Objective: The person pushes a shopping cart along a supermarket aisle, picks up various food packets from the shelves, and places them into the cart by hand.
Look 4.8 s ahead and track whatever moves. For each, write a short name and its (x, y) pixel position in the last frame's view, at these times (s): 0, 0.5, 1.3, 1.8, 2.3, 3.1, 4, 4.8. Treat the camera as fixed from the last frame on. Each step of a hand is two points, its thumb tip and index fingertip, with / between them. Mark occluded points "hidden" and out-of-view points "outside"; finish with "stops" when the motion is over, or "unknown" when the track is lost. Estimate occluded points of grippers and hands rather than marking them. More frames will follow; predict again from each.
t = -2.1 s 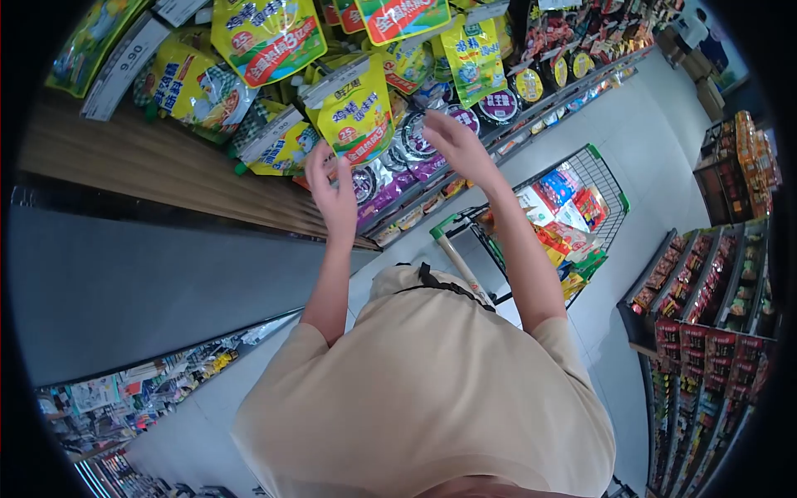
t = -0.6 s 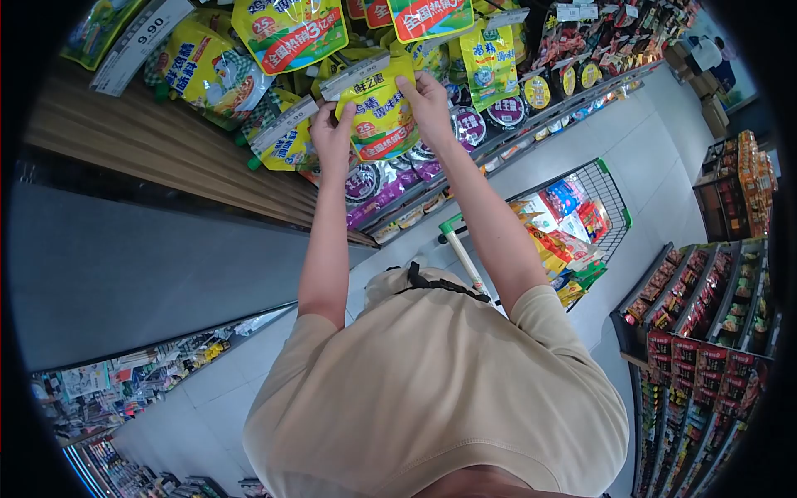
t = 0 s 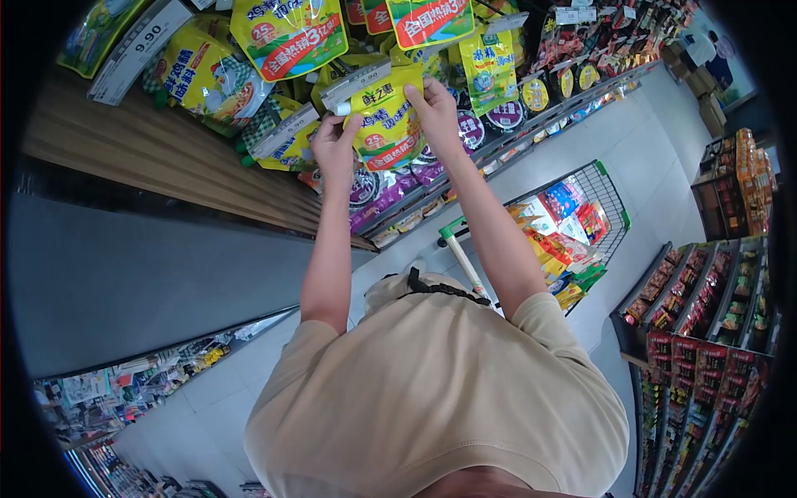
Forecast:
small yellow seasoning pouch with white cap: (385, 120) (390, 128) (470, 186) (557, 239) (587, 226) (555, 204) (566, 201) (563, 211)
left hand: (357, 117)/(352, 115) (360, 125)/(355, 122) (451, 192)/(431, 157) (544, 238)/(541, 224) (580, 218)/(575, 211) (552, 200)/(546, 192) (560, 197)/(559, 189) (550, 200)/(554, 205)
right hand: (406, 88)/(405, 89) (415, 96)/(412, 95) (493, 166)/(490, 167) (567, 225)/(565, 224) (598, 218)/(599, 214) (592, 290)/(599, 289) (575, 300)/(576, 302) (575, 300)/(574, 302)

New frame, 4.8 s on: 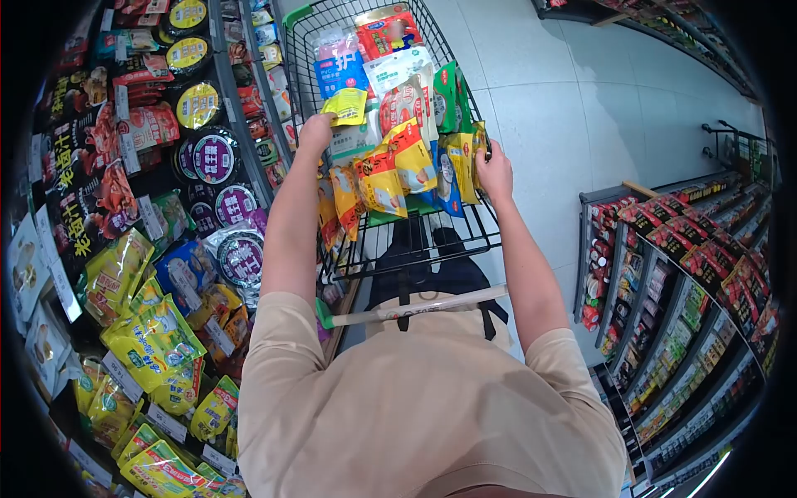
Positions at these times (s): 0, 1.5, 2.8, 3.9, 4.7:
wire shopping cart with green trim: (392, 134) (387, 120) (385, 123) (389, 114) (389, 114)
left hand: (324, 127)/(334, 116) (334, 290)/(319, 280) (322, 279)/(315, 279) (298, 416)/(290, 409) (304, 454)/(293, 450)
right hand: (481, 150)/(487, 143) (479, 149)/(495, 129) (485, 206)/(491, 185) (312, 393)/(292, 388) (246, 460)/(231, 451)

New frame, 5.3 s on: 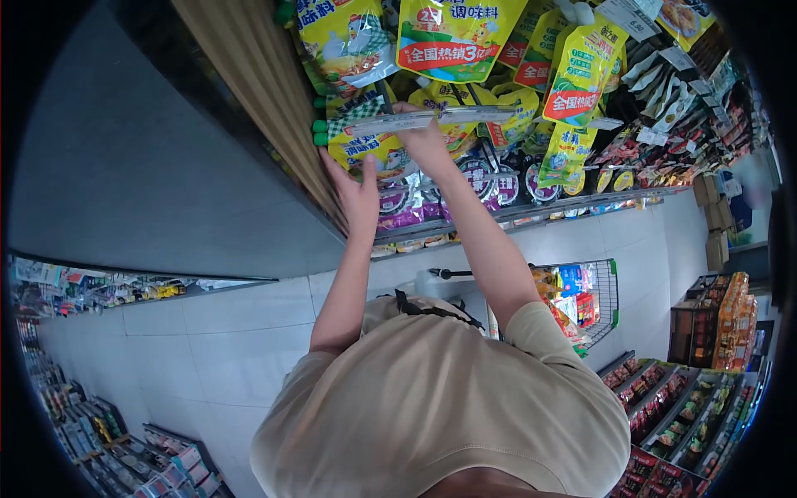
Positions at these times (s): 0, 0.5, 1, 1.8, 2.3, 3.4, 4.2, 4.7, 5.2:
wire shopping cart with green trim: (563, 305) (563, 305) (563, 305) (563, 305) (563, 305) (563, 305) (565, 320) (567, 316) (577, 313)
yellow checkered pouches with green caps: (369, 139) (377, 164) (393, 179) (556, 284) (588, 293) (571, 284) (589, 267) stops
left hand: (368, 158)/(324, 145) (362, 171)/(338, 154) (388, 173)/(386, 162) (583, 270)/(589, 269) (601, 285)/(607, 284) (571, 266)/(573, 257) (504, 271)/(504, 263) (499, 271)/(499, 270) (513, 269)/(512, 268)
right hand: (385, 122)/(386, 114) (397, 144)/(394, 135) (434, 179)/(432, 167) (580, 308)/(582, 300) (603, 314)/(605, 305) (572, 296)/(581, 291) (523, 383)/(525, 382) (525, 384)/(531, 381) (540, 380)/(545, 377)

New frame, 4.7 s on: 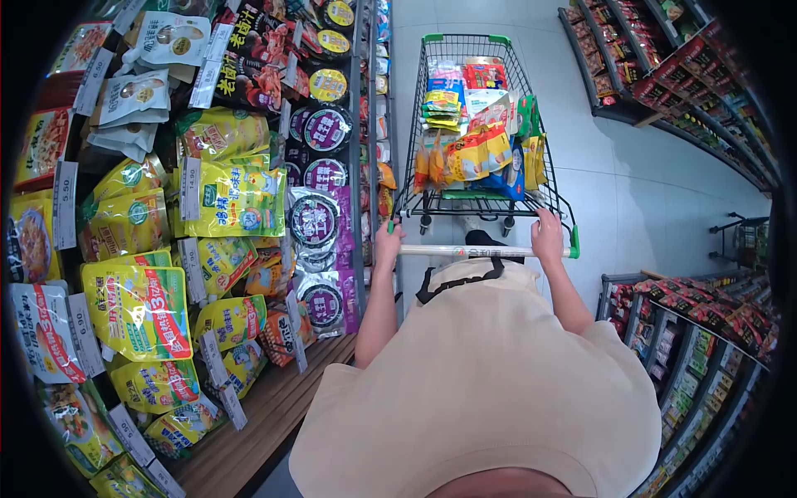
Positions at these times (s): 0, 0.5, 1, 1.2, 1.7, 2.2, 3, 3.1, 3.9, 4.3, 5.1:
wire shopping cart with green trim: (476, 131) (475, 117) (471, 102) (468, 96) (462, 88) (468, 94) (465, 76) stops
yellow seasoning packets with blue lettering: (237, 199) (237, 199) (237, 199) (237, 199) (237, 199) (237, 199) (237, 199) (240, 202) (248, 201) (243, 198) (294, 139)
left hand: (398, 226)/(398, 221) (400, 206)/(400, 202) (406, 188)/(405, 184) (406, 181)/(404, 177) (402, 166)/(399, 162) (379, 195)/(371, 189) (223, 230)/(212, 236) (221, 228)/(212, 232) (209, 217)/(202, 215) (211, 213)/(207, 212) (283, 153)/(268, 151)
right hand: (538, 222)/(538, 212) (541, 199)/(540, 189) (544, 168)/(542, 159) (542, 158)/(540, 149) (534, 142)/(533, 130) (530, 143)/(527, 128) (232, 174)/(221, 151) (219, 178)/(208, 152) (213, 175)/(205, 169) (206, 170)/(198, 168) (301, 108)/(303, 96)

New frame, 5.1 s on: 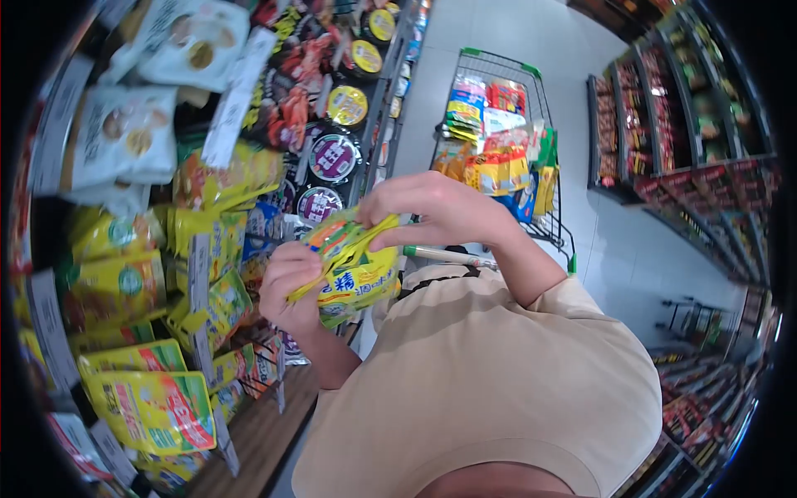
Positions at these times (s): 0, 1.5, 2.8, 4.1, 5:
wire shopping cart with green trim: (498, 149) (498, 149) (524, 124) (532, 134) (538, 171)
yellow seasoning packets with blue lettering: (352, 264) (522, 114) (536, 93) stops
left hand: (333, 271)/(315, 269) (519, 111)/(510, 111) (446, 182)/(427, 169) (442, 182)/(434, 178) (300, 258)/(304, 237)
right hand: (377, 244)/(381, 223) (532, 120)/(532, 125) (559, 208)/(564, 197) (579, 201)/(580, 196) (463, 180)/(454, 177)

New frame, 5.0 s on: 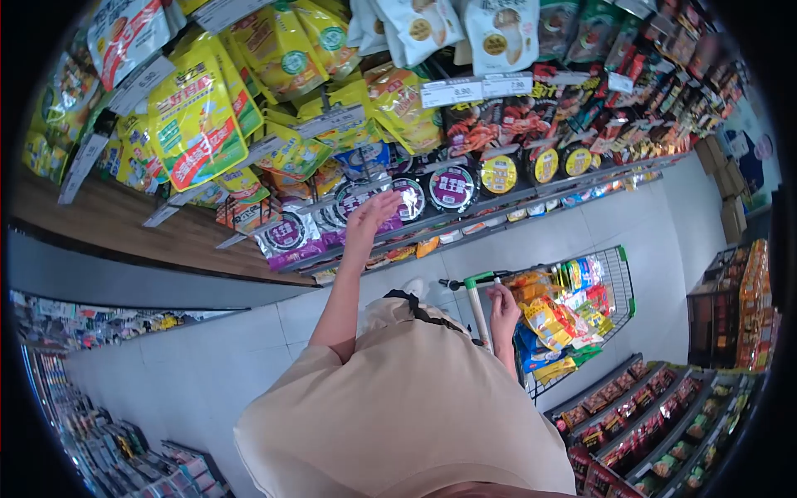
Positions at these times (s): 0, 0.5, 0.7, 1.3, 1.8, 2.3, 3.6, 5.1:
large yellow chicken seasoning pouches with white caps: (197, 122) (197, 122) (197, 122) (197, 122) (198, 118) (203, 113) (244, 167) (599, 306)
left hand: (377, 199)/(392, 195) (319, 201)/(339, 189) (307, 206)/(328, 195) (143, 155)/(141, 141) (163, 114)/(167, 106) (163, 109)/(165, 100) (211, 193)/(190, 186) (596, 291)/(598, 281)
right hand: (498, 293)/(497, 286) (467, 267)/(463, 266) (460, 266)/(457, 265) (276, 112)/(275, 92) (210, 80)/(224, 66) (207, 66)/(223, 60) (271, 127)/(253, 114) (604, 306)/(599, 310)

